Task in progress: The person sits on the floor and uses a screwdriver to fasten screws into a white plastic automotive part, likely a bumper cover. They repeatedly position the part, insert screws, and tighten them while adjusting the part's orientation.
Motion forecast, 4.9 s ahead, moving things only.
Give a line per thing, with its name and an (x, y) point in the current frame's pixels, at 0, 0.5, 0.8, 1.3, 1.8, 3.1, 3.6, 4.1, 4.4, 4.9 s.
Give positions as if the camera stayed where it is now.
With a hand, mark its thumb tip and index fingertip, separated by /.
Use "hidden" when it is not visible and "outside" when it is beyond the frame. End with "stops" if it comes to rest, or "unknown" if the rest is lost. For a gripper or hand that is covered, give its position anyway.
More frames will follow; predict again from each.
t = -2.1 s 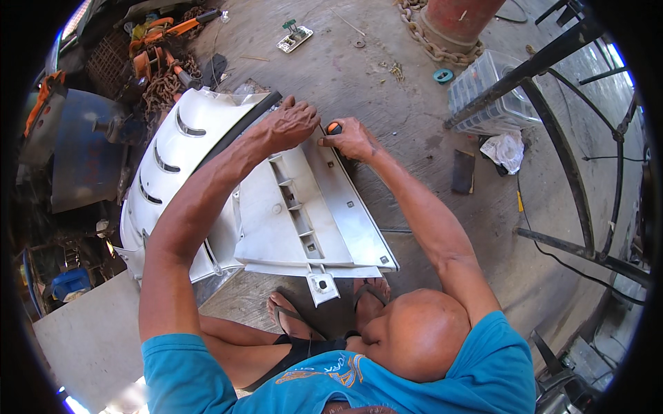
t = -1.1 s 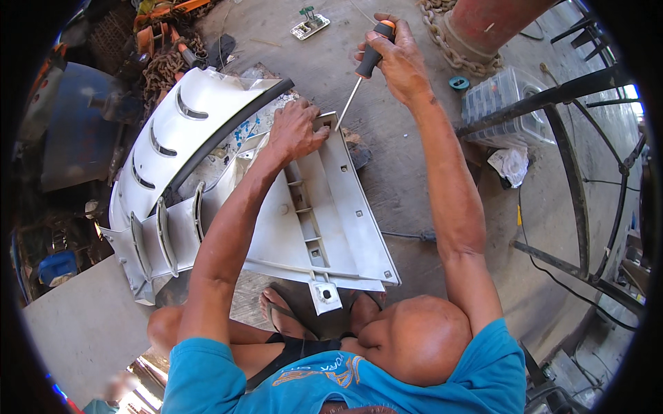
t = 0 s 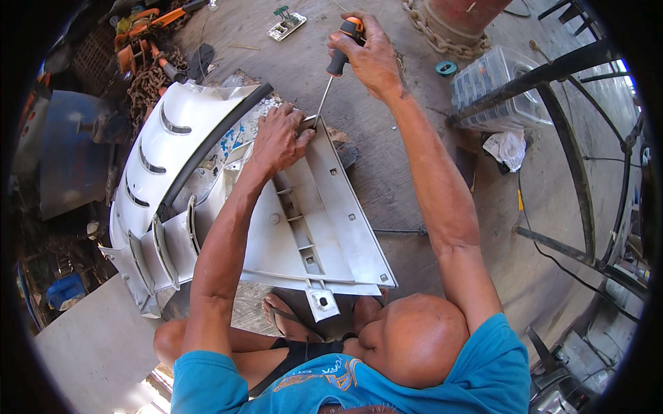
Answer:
orange and black screwdriver: (336, 67) (328, 68) (330, 66) (311, 66) (314, 67) (317, 62) (330, 61) (389, 61) (363, 102) (336, 104)
white plastic ribbed vehicle panel: (263, 223) (262, 222) (263, 222) (263, 224) (265, 223) (263, 223) (264, 222) (266, 221) (267, 225) (249, 221)
left hand: (310, 133)/(300, 121) (312, 134)/(301, 122) (315, 131)/(301, 123) (317, 131)/(297, 128) (322, 131)/(300, 128) (314, 145)/(301, 128) (316, 132)/(309, 123) (299, 114)/(297, 118) (295, 125)/(303, 133) (327, 174)/(324, 154)
right hand: (331, 39)/(345, 17) (329, 30)/(333, 20) (327, 30)/(331, 17) (303, 38)/(310, 22) (302, 36)/(305, 20) (308, 40)/(306, 12) (324, 25)/(326, 18) (405, 30)/(418, 19) (360, 70)/(376, 47) (329, 78)/(344, 51)

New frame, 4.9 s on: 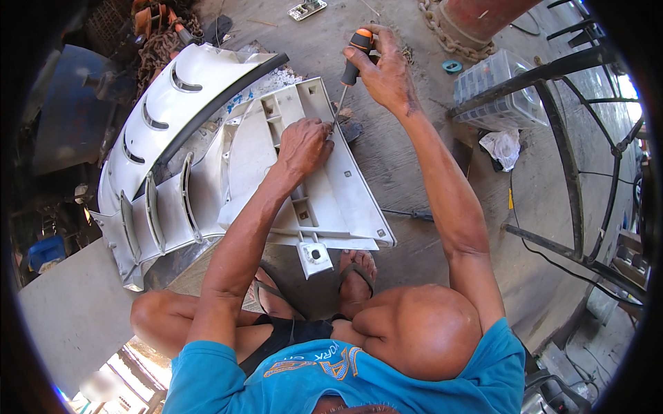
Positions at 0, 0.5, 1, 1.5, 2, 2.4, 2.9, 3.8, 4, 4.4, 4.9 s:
orange and black screwdriver: (349, 77) (346, 76) (338, 77) (320, 81) (330, 80) (328, 80) (327, 82) (320, 84) (328, 81) (330, 85) (325, 81)
right hand: (346, 52)/(363, 31) (339, 54)/(358, 32) (322, 60)/(346, 32) (299, 70)/(300, 43) (321, 55)/(324, 36) (317, 56)/(320, 33) (310, 61)/(306, 40) (304, 63)/(306, 40) (316, 57)/(313, 32) (318, 57)/(312, 40) (323, 57)/(312, 34)

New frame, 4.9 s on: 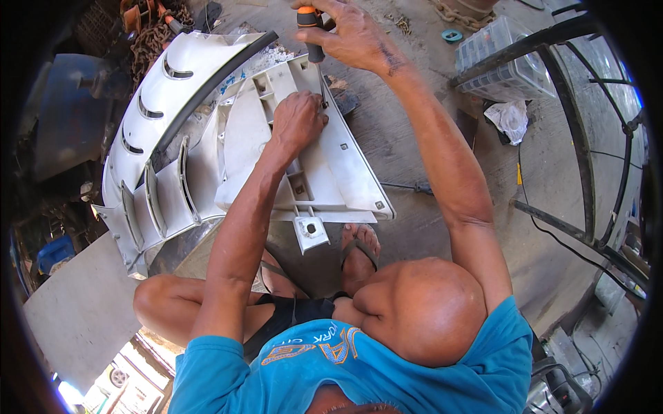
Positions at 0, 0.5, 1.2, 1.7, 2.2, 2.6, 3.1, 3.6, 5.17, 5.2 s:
orange and black screwdriver: (315, 52) (318, 49) (324, 47) (364, 77) (362, 86) (359, 86) (359, 87) (354, 100) (353, 123) (346, 125)
left hand: (322, 119)/(318, 103) (322, 119)/(318, 100) (324, 108)/(319, 106) (319, 95)/(314, 96) (323, 98)/(320, 111) (351, 139)/(349, 134) (352, 136)/(347, 136) (348, 141)/(347, 138) (350, 146)/(349, 144) (352, 146)/(350, 143)
right hand: (311, 28)/(299, 7) (309, 30)/(303, 0) (312, 24)/(317, 2) (356, 42)/(363, 21) (356, 56)/(366, 35) (352, 57)/(364, 35) (353, 58)/(365, 38) (342, 85)/(362, 63) (340, 116)/(358, 94) (336, 121)/(355, 96)

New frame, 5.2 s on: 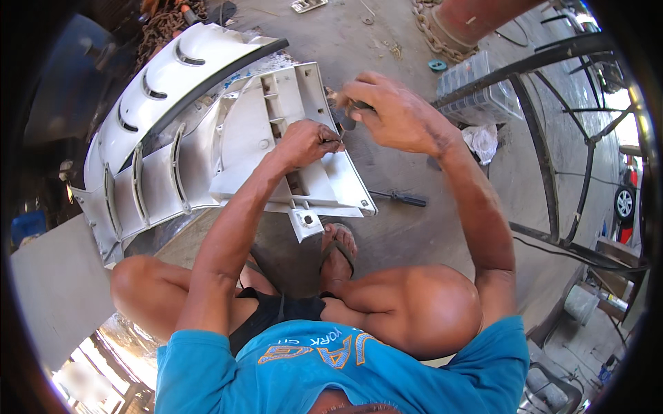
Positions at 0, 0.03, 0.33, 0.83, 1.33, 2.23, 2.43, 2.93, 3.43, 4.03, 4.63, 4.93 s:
orange and black screwdriver: (350, 119) (347, 119) (346, 115) (351, 113) (349, 109) (355, 110) (346, 111) (349, 111) (367, 104) (381, 104) (418, 129) (399, 135)
white plastic ribbed vehicle panel: (237, 160) (235, 161) (222, 160) (217, 162) (216, 164) (216, 163) (217, 161) (214, 160) (215, 162) (218, 164) (236, 155) (241, 149)
left hand: (336, 147)/(334, 146) (338, 148)/(335, 146) (341, 144)/(337, 139) (345, 146)/(339, 141) (346, 144)/(337, 141) (344, 147)/(338, 141) (346, 146)/(340, 140) (340, 142)/(340, 142) (354, 138)/(354, 141) (365, 144)/(366, 147) (338, 136)/(328, 136) (348, 153)/(337, 161)
right hand: (342, 111)/(357, 96) (340, 114)/(355, 97) (345, 106)/(356, 92) (346, 97)/(352, 79) (351, 93)/(358, 81) (357, 94)/(364, 81) (341, 100)/(347, 82) (361, 106)/(353, 82) (383, 94)/(381, 65) (402, 93)/(400, 65) (438, 97)/(440, 75) (413, 106)/(417, 83)

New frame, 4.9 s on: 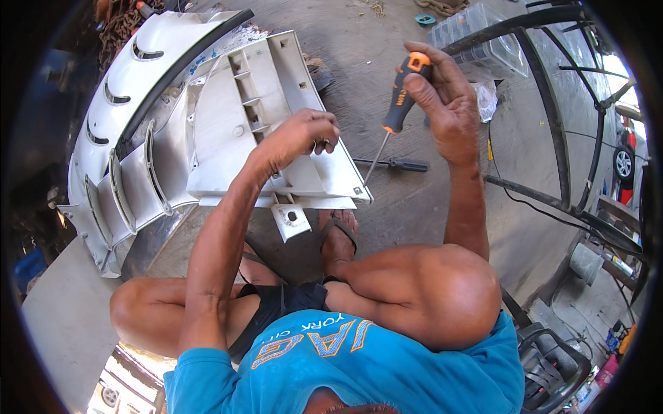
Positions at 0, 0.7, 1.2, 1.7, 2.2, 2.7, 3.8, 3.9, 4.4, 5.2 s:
orange and black screwdriver: (397, 112) (400, 125) (401, 125) (401, 125) (400, 137) (395, 202) (402, 160) (405, 163) (415, 150) (415, 152)
white plastic ribbed vehicle panel: (215, 147) (216, 145) (217, 145) (216, 146) (217, 147) (219, 150) (205, 144) (208, 141) (198, 147) (190, 154)
left hand: (338, 133)/(325, 143) (347, 183)/(353, 171) (350, 182)/(350, 165) (348, 184)/(350, 164) (351, 185)/(349, 166) (336, 226)/(345, 187) (341, 197)/(350, 170) (347, 196)/(351, 172) (353, 192)/(355, 167) (357, 185)/(363, 161)
right hand: (412, 77)/(413, 47) (412, 97)/(418, 62) (413, 100)/(421, 64) (411, 103)/(418, 66) (402, 129)/(414, 82) (401, 229)/(404, 194) (381, 179)/(392, 141) (383, 190)/(390, 150) (406, 160)/(418, 127) (430, 155)/(434, 121)

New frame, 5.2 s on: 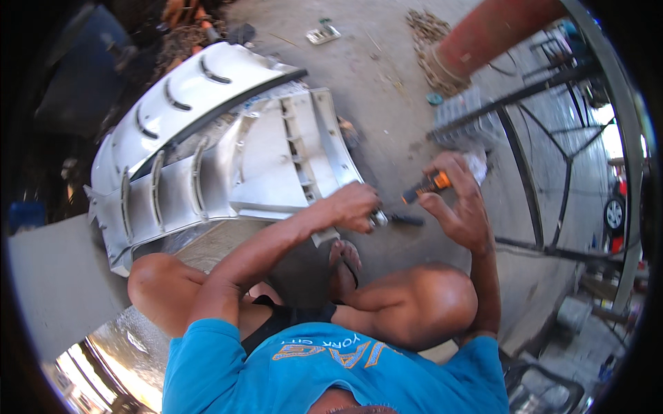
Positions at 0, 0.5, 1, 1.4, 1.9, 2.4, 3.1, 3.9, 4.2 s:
orange and black screwdriver: (416, 191) (414, 192) (412, 183) (400, 170) (403, 176) (416, 177) (401, 169) (406, 170) (388, 166)
white plastic ribbed vehicle panel: (238, 171) (250, 170) (251, 169) (251, 168) (252, 168) (254, 168) stops
left hand: (366, 227)/(373, 210) (363, 226)/(370, 208) (364, 227)/(369, 207) (366, 225)/(367, 207) (366, 228)/(374, 205) (367, 226)/(374, 202) (365, 222)/(372, 198) (365, 218)/(376, 195) (363, 219)/(377, 196)
right hand: (426, 194)/(430, 171) (414, 195)/(420, 171) (411, 189)/(415, 156) (404, 179)/(399, 147) (396, 181)/(397, 153) (403, 177)/(412, 142) (393, 177)/(392, 146) (397, 180)/(396, 146) (391, 177)/(383, 144)

